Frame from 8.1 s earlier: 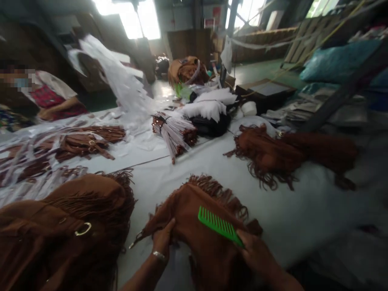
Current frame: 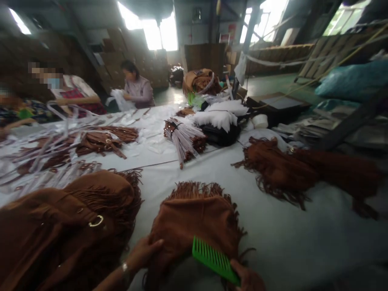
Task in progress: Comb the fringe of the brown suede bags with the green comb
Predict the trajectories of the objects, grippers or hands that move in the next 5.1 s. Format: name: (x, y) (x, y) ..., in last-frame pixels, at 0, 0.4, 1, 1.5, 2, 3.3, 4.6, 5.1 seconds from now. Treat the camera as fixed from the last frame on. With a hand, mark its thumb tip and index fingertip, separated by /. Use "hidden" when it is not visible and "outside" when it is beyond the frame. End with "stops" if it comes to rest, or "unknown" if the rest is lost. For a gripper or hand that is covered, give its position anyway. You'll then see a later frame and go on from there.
green wide-tooth comb: (215, 260) (241, 222) (218, 195) (224, 165) (235, 207) hidden (263, 228) (264, 219)
brown suede fringed bag: (197, 225) (197, 225) (193, 226) (195, 228) (191, 232) (200, 236) (184, 234) (188, 232)
left hand: (164, 242)/(165, 240) (210, 228)/(210, 207) (214, 221)/(217, 213) (212, 222)/(215, 216) (211, 223)/(215, 217) (228, 224)/(220, 232) (220, 243)/(219, 244) (239, 218)/(237, 208)
right hand: (234, 281)/(228, 265) (245, 240)/(240, 238) (225, 203)/(223, 195) (235, 174)/(233, 169) (242, 220)/(242, 211) unknown

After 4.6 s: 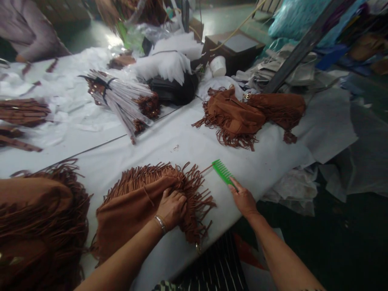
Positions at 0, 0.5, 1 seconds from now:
green wide-tooth comb: (224, 174) (224, 169) (278, 151)
left hand: (187, 203)/(187, 203) (201, 177)/(199, 168) (184, 179)/(187, 173)
right hand: (231, 184)/(230, 177) (232, 187)/(232, 174) (286, 171)/(304, 153)

